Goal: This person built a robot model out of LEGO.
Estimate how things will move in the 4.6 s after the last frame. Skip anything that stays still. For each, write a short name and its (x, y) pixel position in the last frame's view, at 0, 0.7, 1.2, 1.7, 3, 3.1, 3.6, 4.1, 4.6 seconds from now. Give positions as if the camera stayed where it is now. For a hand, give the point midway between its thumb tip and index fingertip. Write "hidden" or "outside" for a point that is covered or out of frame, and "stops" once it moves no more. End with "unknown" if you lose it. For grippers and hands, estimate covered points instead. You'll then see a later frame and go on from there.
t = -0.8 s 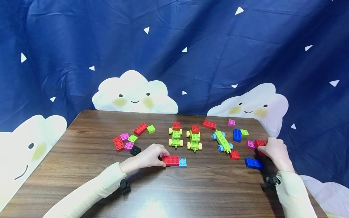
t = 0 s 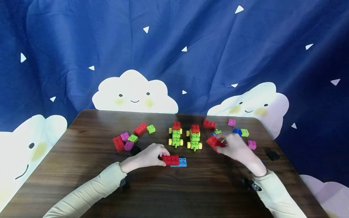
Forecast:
long red LEGO brick: (214, 144) (189, 158) (187, 160) stops
right hand: (220, 143) (193, 159) (190, 160) (188, 159) stops

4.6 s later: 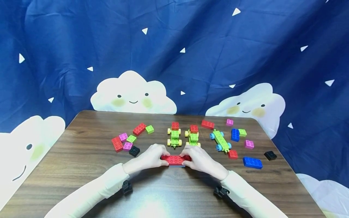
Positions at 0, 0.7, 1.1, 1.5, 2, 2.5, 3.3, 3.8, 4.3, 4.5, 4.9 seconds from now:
long red LEGO brick: (183, 160) (185, 160) (185, 160) (185, 160) (185, 160) (186, 160) (190, 158) (198, 142) (198, 128) (196, 125) (193, 124)
red LEGO brick joined to a light blue brick: (170, 160) (170, 160) (170, 161) (171, 161) (171, 161) (171, 161) (176, 158) (184, 141) (186, 125) (184, 123) (181, 123)
left hand: (174, 160) (173, 161) (171, 161) (170, 161) (168, 161) (168, 161) (173, 157) (174, 139) (175, 126) (177, 127) (178, 126)
right hand: (184, 160) (186, 161) (187, 161) (187, 161) (187, 161) (187, 161) (193, 158) (202, 143) (202, 129) (200, 126) (197, 125)

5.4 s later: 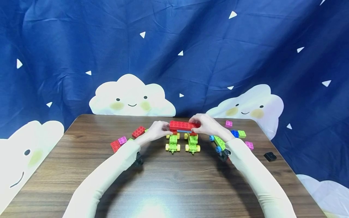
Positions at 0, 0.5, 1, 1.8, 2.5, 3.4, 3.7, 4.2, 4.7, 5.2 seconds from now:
right hand: (194, 127) (193, 128) (193, 128) (198, 131) stops

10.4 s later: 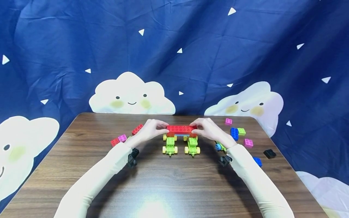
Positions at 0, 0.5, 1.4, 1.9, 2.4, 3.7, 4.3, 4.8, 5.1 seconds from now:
small black LEGO brick: hidden hidden (133, 153) (134, 151) (139, 150) (163, 125) (166, 126) stops
left hand: (173, 128) (173, 129) (148, 145) (143, 152) (146, 151) (169, 125) (172, 126) stops

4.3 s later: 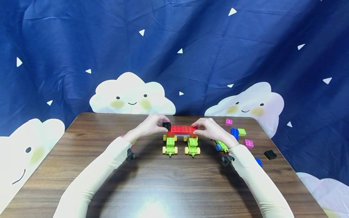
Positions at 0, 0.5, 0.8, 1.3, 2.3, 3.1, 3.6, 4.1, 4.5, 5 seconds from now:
small black LEGO brick: (270, 154) (270, 154) (270, 154) (270, 154) (270, 154) (270, 154) (270, 154) (269, 153) (268, 153) (254, 139)
right hand: (196, 129) (196, 130) (196, 129) (196, 129) (196, 130) (217, 125) (258, 133) (272, 152) (272, 152) (256, 139)

